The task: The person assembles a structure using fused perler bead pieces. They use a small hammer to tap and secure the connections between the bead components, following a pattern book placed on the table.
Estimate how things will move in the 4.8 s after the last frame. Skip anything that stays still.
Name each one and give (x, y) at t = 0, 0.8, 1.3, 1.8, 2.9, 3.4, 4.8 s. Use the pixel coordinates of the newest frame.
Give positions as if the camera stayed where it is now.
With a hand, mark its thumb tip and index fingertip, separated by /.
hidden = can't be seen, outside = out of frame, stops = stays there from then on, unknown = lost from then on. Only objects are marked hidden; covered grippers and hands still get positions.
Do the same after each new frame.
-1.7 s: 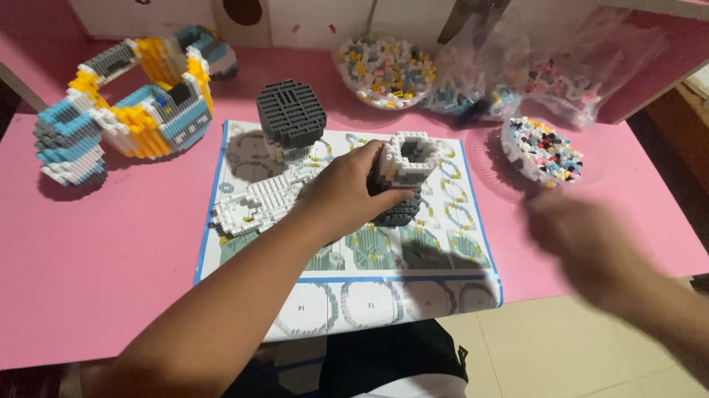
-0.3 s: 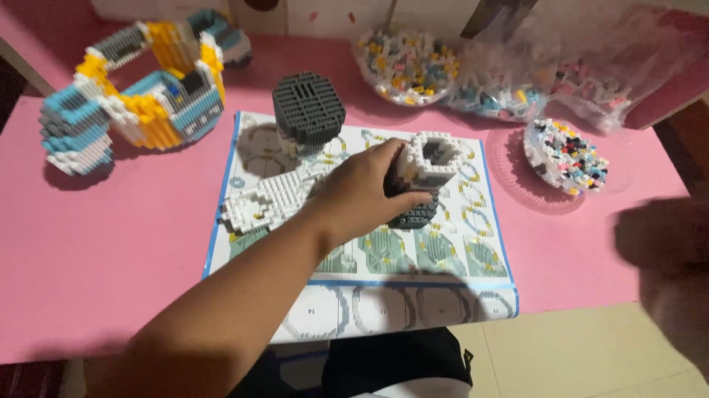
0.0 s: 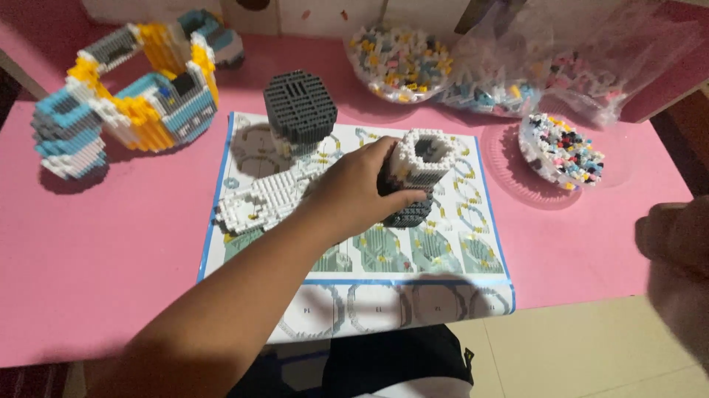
small black hammer: hidden (551, 53) (492, 77) (472, 211) hidden (483, 204) (476, 76)
white and dark gray hollow block tower: (417, 177) (402, 158) (418, 180) (415, 185) (413, 183) (413, 184) (432, 176)
left hand: (424, 195)/(401, 144) (413, 163)/(403, 137) (430, 196)/(403, 176) (424, 199)/(393, 153) (422, 200)/(389, 157) (423, 201)/(385, 156) (428, 189)/(409, 156)
right hand: (645, 230)/(634, 238) (544, 129)/(545, 152) (508, 140)/(503, 172) (562, 274)/(548, 273) (564, 143)/(584, 169) (571, 296)/(553, 282) (446, 183)/(462, 142)

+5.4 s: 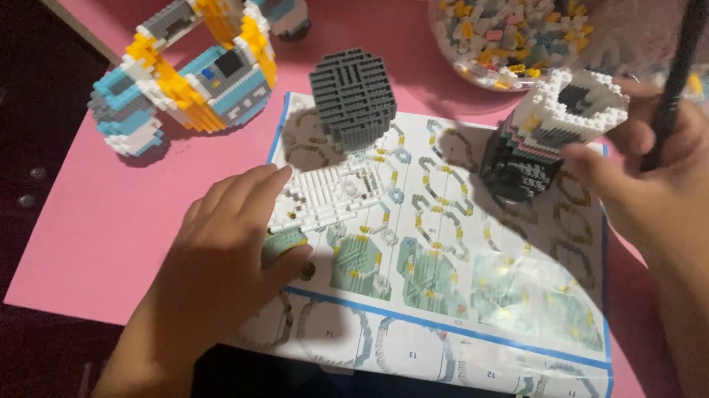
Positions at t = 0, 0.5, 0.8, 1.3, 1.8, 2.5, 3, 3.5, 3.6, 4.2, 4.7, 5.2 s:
small black hammer: (678, 72) (677, 127) (677, 172) (491, 185) (421, 239) (445, 215) (403, 229) (388, 249) (412, 266) (408, 267) (519, 179) (556, 149)
flat white block plate with two holes: (319, 197) (372, 228) (395, 240) (388, 236) (379, 223) (378, 225) (387, 221) (393, 220) (388, 221) (391, 221) (385, 216) (381, 229)
left hand: (306, 254)/(287, 171) (331, 257)/(328, 195) (354, 275)/(343, 200) (355, 283)/(343, 206) (354, 265)/(341, 207) (357, 265)/(340, 211) (362, 273)/(339, 228) (364, 276)/(334, 235) (366, 277)/(329, 236) (350, 279)/(335, 229) (345, 270)/(328, 225) (336, 259)/(325, 233)
right hand: (570, 149)/(619, 95) (675, 212)/(662, 205) (680, 258)/(679, 280) (548, 231)/(572, 282) (486, 275)/(517, 293) (498, 273)/(520, 304) (469, 271)/(502, 301) (451, 287)/(480, 302) (472, 307)/(471, 321) (475, 300)/(459, 295) (554, 237)/(570, 289) (593, 238)/(606, 274)

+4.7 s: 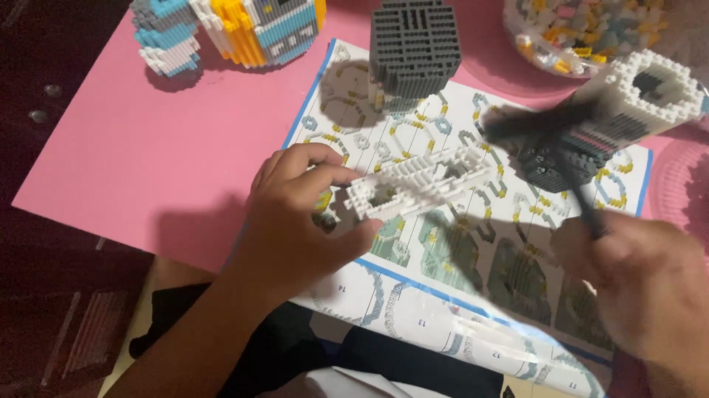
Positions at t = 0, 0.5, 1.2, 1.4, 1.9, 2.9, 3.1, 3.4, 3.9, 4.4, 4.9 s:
small black hammer: (565, 166) (627, 130) (583, 141) (474, 199) (484, 195) outside outside outside outside outside outside
flat white block plate with two holes: (418, 182) (414, 194) (394, 187) (396, 187) (393, 186) (518, 239) (509, 239) (506, 242) (502, 243) (511, 263) (506, 268)
left hand: (370, 228)/(358, 182) (368, 212)/(355, 189) (365, 217)/(365, 152) (377, 214)/(375, 159) (372, 218)/(373, 163) (497, 269)/(478, 210) (476, 267)/(450, 204) (444, 224)/(439, 201) (537, 282)/(509, 218) (566, 305)/(537, 302) (547, 296)/(514, 304)
right hand: (592, 229)/(595, 284) (651, 227)/(649, 268) (630, 218)/(629, 266) (541, 250)/(567, 278) (547, 246)/(574, 284) (638, 237)/outside (643, 242)/(703, 269) (652, 244)/(693, 263) (595, 250)/(684, 274) (588, 287)/(681, 284) (590, 276)/(676, 277)

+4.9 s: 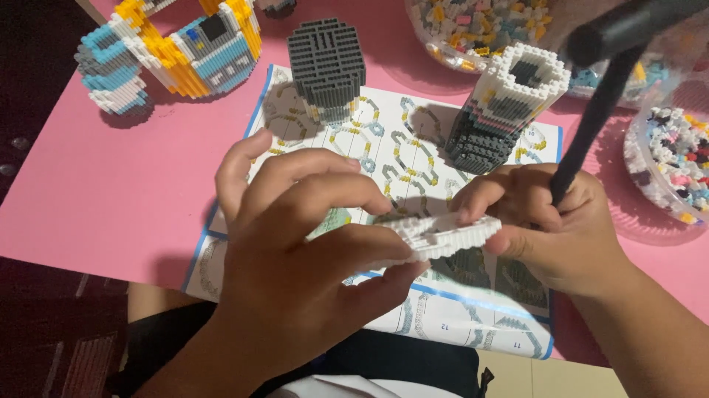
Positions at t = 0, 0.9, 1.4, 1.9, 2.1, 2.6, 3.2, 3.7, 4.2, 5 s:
small black hammer: (609, 94) (425, 194) (437, 217) (414, 233) (422, 236) (401, 245) (446, 224) (454, 196) (575, 117) (624, 114)
flat white block plate with two holes: (410, 240) (326, 195) (324, 193) (326, 194) (325, 193) (324, 194) (324, 193) (332, 196) (413, 245) (457, 236)
left hand: (429, 253)/(398, 262) (318, 238)/(340, 209) (315, 237)/(337, 210) (319, 240)/(336, 209) (318, 242)/(334, 208) (315, 242)/(337, 204) (312, 243)/(339, 206) (324, 238)/(336, 206) (366, 259)/(393, 212) (453, 267)/(442, 239)
right hand: (488, 239)/(555, 229) (496, 223)/(536, 255) (486, 249)/(478, 256) (464, 252)/(454, 233) (476, 258)/(455, 227) (461, 257)/(427, 239) (487, 254)/(483, 259) (506, 228)/(500, 240) (483, 248)/(553, 246) (506, 244)/(582, 241)

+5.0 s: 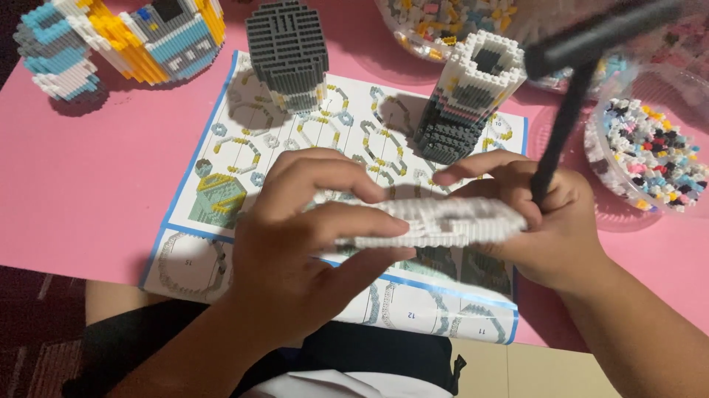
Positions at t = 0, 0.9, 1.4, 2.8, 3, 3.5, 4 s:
small black hammer: (574, 99) (590, 83) (572, 105) (425, 170) (428, 172) (405, 187) (485, 115)
flat white block plate with two holes: (415, 222) (382, 237) (405, 217) (319, 170) (320, 169) (318, 169) (315, 174)
left hand: (406, 251)/(395, 224) (358, 235)/(346, 236) (383, 242)/(366, 193) (305, 209)/(318, 198) (307, 208)/(315, 200) (304, 214)/(318, 191) (279, 208)/(274, 150)
right hand: (466, 230)/(538, 226) (490, 222)/(553, 227) (469, 242)/(551, 229) (463, 220)/(484, 243) (465, 228)/(473, 243) (461, 222)/(483, 241) (513, 184)/(523, 227)

